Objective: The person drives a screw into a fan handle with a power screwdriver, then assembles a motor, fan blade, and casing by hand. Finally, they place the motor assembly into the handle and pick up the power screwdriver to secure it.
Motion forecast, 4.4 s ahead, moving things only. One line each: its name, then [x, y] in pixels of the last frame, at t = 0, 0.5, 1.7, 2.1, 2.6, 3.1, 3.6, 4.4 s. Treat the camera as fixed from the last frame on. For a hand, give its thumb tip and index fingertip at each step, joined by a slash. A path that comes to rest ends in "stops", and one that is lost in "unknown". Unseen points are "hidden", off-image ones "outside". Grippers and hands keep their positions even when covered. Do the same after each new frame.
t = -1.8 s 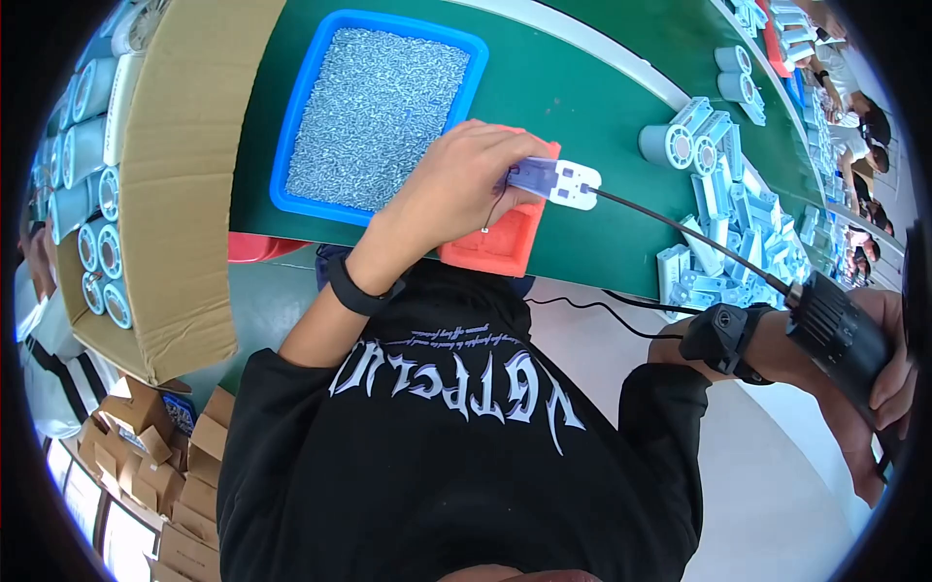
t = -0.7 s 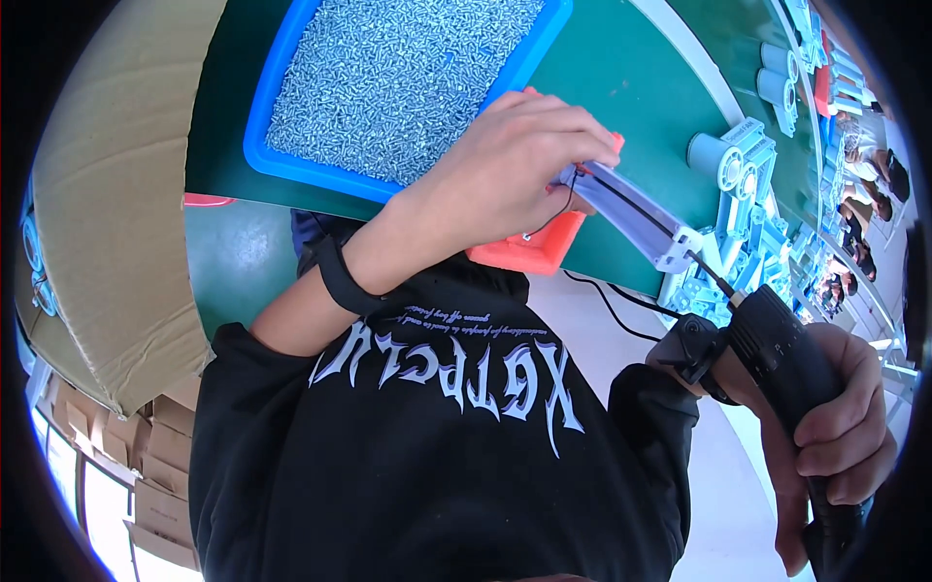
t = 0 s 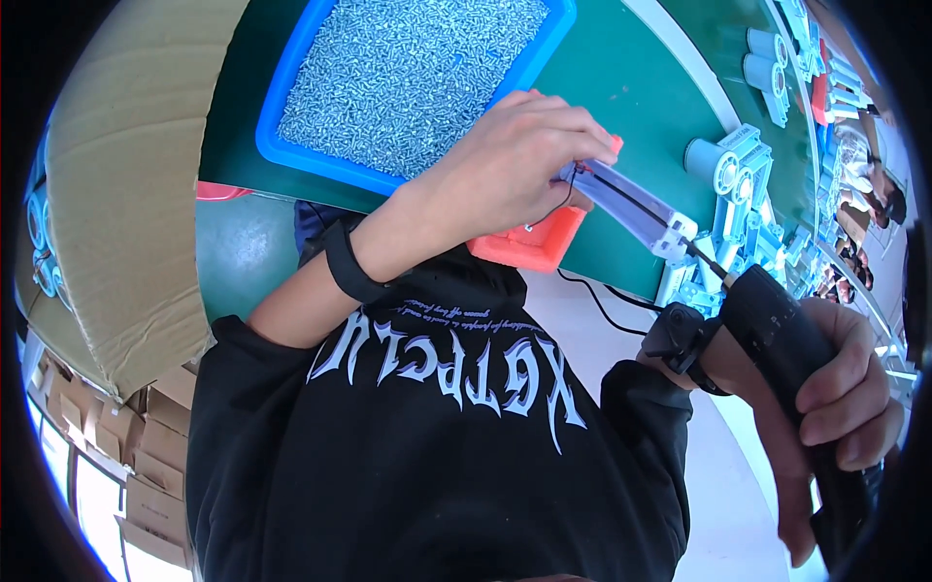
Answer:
black power screwdriver: [791, 364] [807, 379] [794, 353] [799, 370] [794, 366] [792, 366] [800, 369] [810, 354]
right hand: [772, 544]/[837, 467] [779, 552]/[840, 483] [775, 547]/[849, 494] [768, 554]/[846, 504] [761, 551]/[831, 499] [762, 549]/[829, 490] [767, 543]/[840, 508] [781, 540]/[841, 464]

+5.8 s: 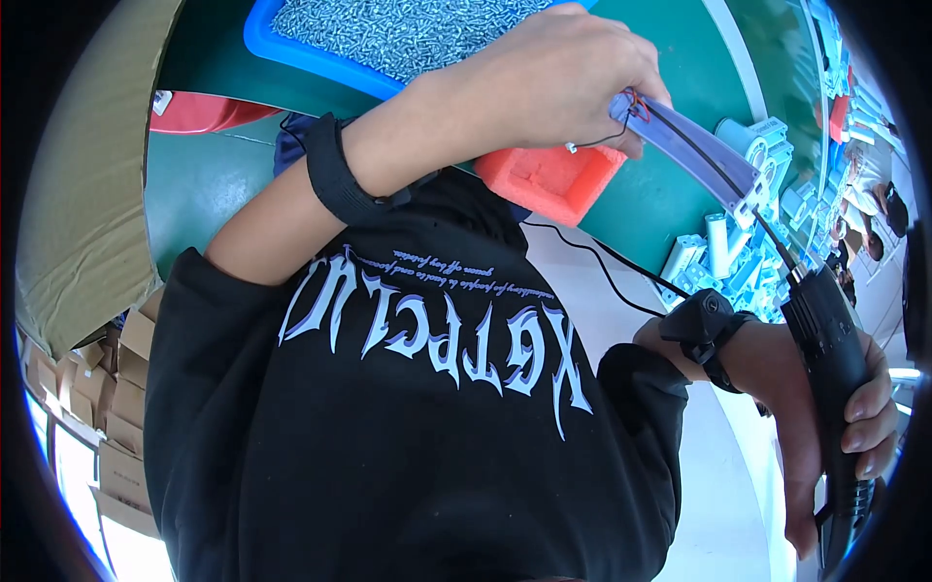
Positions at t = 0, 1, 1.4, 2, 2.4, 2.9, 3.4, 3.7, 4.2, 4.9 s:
black power screwdriver: [836, 361] [841, 350] [846, 350] [847, 382] [839, 365] [831, 353] [819, 365] [819, 347] [825, 393] [695, 117]
lavender fan handle: [696, 154] [693, 154] [692, 151] [692, 146] [688, 156] [686, 159] [674, 167] [673, 159] [674, 145] [639, 133]
left hand: [625, 133]/[655, 112] [620, 127]/[653, 105] [618, 123]/[654, 103] [630, 138]/[647, 99] [630, 143]/[649, 105] [631, 145]/[650, 107] [622, 136]/[648, 107] [623, 134]/[653, 101] [624, 142]/[655, 110] [608, 145]/[649, 97]
right hand: [775, 548]/[855, 477] [793, 542]/[869, 473] unknown

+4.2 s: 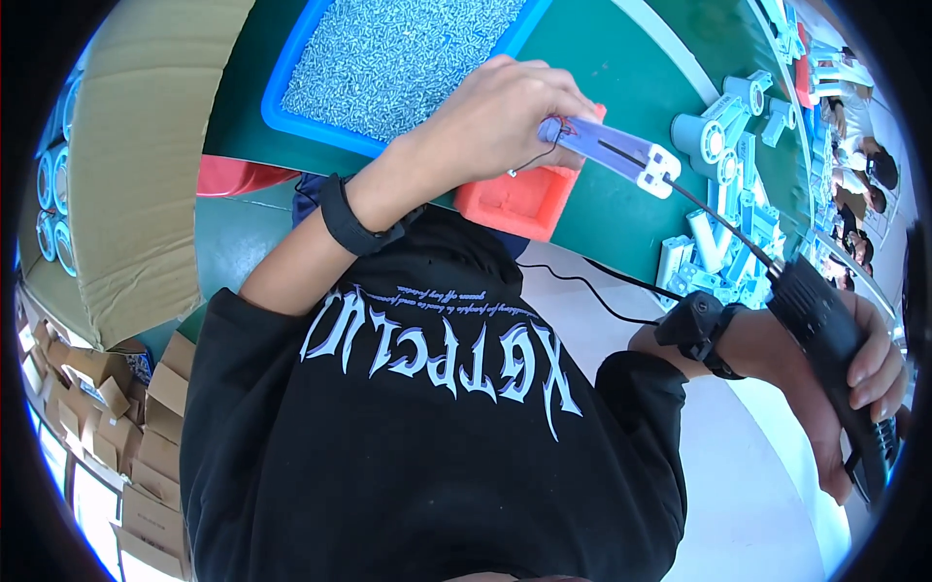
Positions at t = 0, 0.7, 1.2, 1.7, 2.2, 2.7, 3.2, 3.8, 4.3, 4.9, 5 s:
black power screwdriver: [827, 342] [640, 122] stops
lavender fan handle: [617, 151] [584, 149] [562, 138] [580, 114] [686, 160] [765, 278] [794, 256] [828, 362] [896, 355] [887, 265] [886, 258]
lavender fan head with wires: hidden [552, 133] [528, 119] [540, 122] [609, 144] [665, 157] [576, 120] [698, 140] hidden [603, 7] [603, 7]
left hand: [574, 161]/[594, 125] [560, 166]/[584, 116] [522, 159]/[559, 94] [521, 147]/[555, 82] [573, 176]/[594, 3] [597, 192]/[690, 93] [558, 145]/[612, 121] [603, 166]/[716, 114] unknown
right hand: [823, 504]/[873, 421] [620, 112]/[651, 101] [573, 168]/[603, 111] [558, 147]/[575, 113] [620, 189]/[627, 127] [699, 258]/[744, 190] [732, 227]/[758, 171] [798, 319]/[851, 281] unknown

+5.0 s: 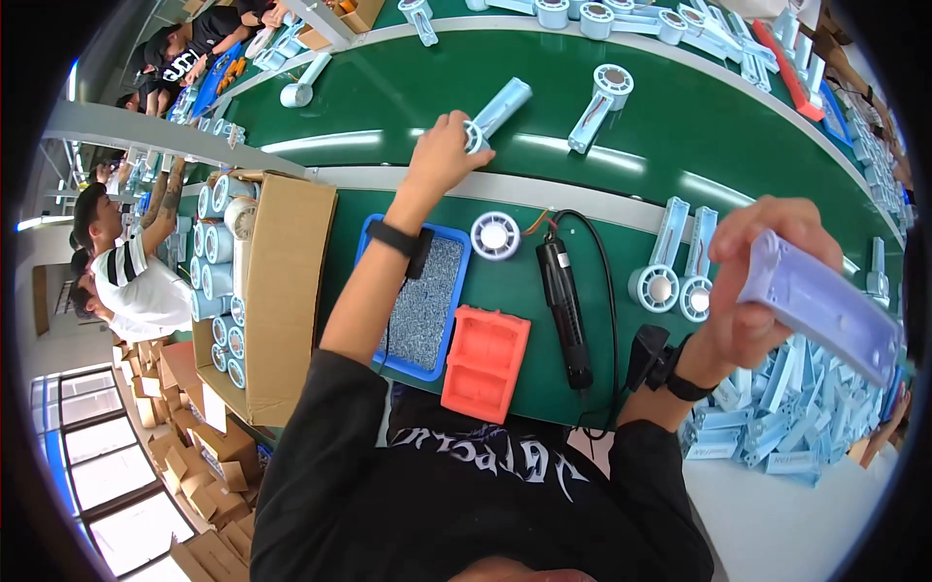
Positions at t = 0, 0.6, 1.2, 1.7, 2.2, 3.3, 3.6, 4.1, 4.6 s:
lavender fan handle: [823, 303] [833, 277] [838, 261] [859, 312] [846, 499] outside outside [646, 407] [626, 408]
light blue handheld fan: [482, 127] [501, 97] [525, 80] [603, 131] [773, 286] [618, 419] [590, 441] stops
light blue handheld fan: [607, 95] [607, 95] [607, 95] [618, 125] [766, 270] [691, 364] stops
orange two-pocket jig: [485, 364] [485, 364] [485, 364] [485, 364] [485, 364] [503, 383] [481, 444] [481, 405] [477, 383]
left hand: [486, 159]/[466, 126] [503, 129]/[484, 94] [537, 121]/[513, 101] [574, 148]/[566, 117] [714, 262]/[722, 234] [667, 361]/[670, 331] [688, 370]/[679, 331] [583, 393]/[594, 365] [567, 390]/[590, 375]
right hand: [755, 347]/[802, 204] [781, 296]/[826, 186] [794, 256]/[811, 183] [829, 295]/[854, 220] [818, 535]/[875, 452] outside outside [607, 403]/[623, 378] [597, 399]/[619, 380]

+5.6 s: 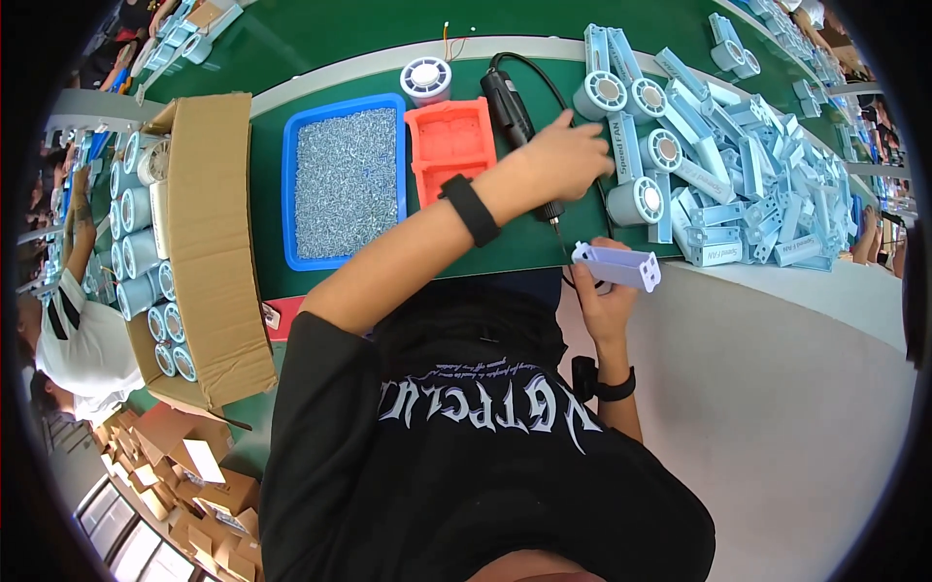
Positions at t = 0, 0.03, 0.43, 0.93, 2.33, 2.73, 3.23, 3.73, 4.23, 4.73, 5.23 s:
lavender fan handle: [616, 266] [615, 266] [618, 230] [571, 131] [553, 126] stops
lavender fan head with wires: [427, 81] [427, 81] [427, 81] [427, 81] [458, 263] [448, 247] [420, 269] [444, 256] [473, 216] [444, 246] [459, 266]
left hand: [576, 168]/[604, 161] [575, 174]/[601, 168] [554, 165]/[579, 150] [410, 91]/[391, 34] [517, 316]/[475, 185] [491, 316]/[456, 172] [409, 330]/[455, 188] [475, 308]/[476, 196] [517, 272]/[498, 164] [483, 305]/[474, 223] [481, 339]/[489, 239]
right hand: [573, 265]/[594, 243] [572, 267]/[591, 245] [570, 233]/[586, 207] [564, 161]/[587, 141] [476, 306]/[485, 218] [470, 281]/[477, 201] [432, 314]/[479, 197] [435, 316]/[473, 200] [468, 289]/[523, 159] [468, 303]/[452, 206] [492, 305]/[477, 228]

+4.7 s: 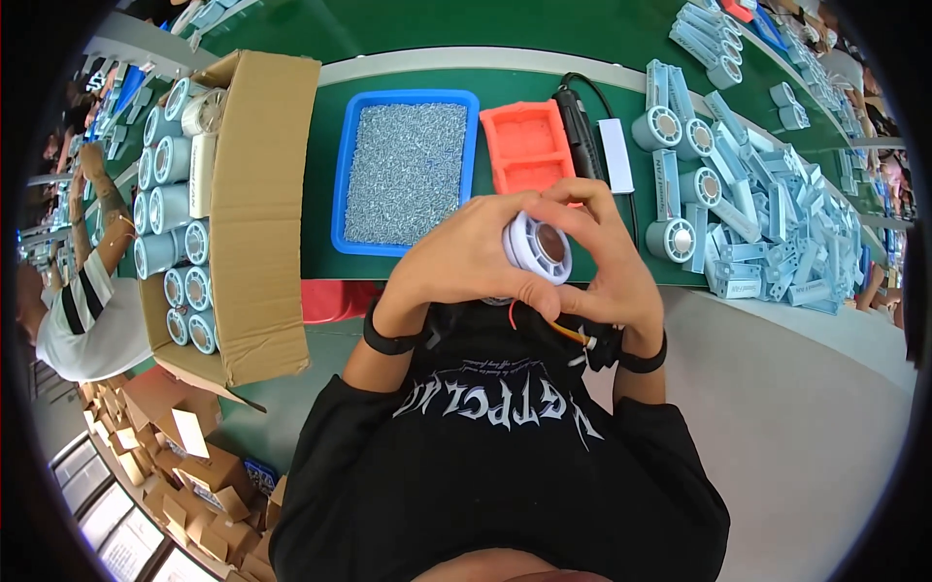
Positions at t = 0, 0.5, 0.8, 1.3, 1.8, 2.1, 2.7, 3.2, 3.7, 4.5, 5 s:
lavender fan head with wires: [536, 247] [544, 269] [552, 250] [580, 231] [586, 215] [584, 210] [565, 216] [567, 195] [559, 184] [570, 183] [559, 227]
left hand: [560, 308]/[550, 231] [549, 341]/[556, 248] [542, 319]/[566, 244] [579, 282]/[589, 190] [608, 280]/[599, 171] [591, 261]/[584, 200] [581, 271]/[563, 210] [607, 283]/[555, 169] [547, 207]/[546, 176] [527, 214]/[528, 149] [569, 265]/[582, 196]
right hand: [537, 306]/[536, 211] [556, 310]/[560, 236] [571, 293]/[568, 210] [594, 279]/[603, 185] [585, 272]/[608, 176] [567, 267]/[606, 177] [566, 277]/[590, 190] [598, 224]/[596, 149] [557, 220]/[597, 142] [562, 216]/[603, 154] [585, 231]/[579, 168]

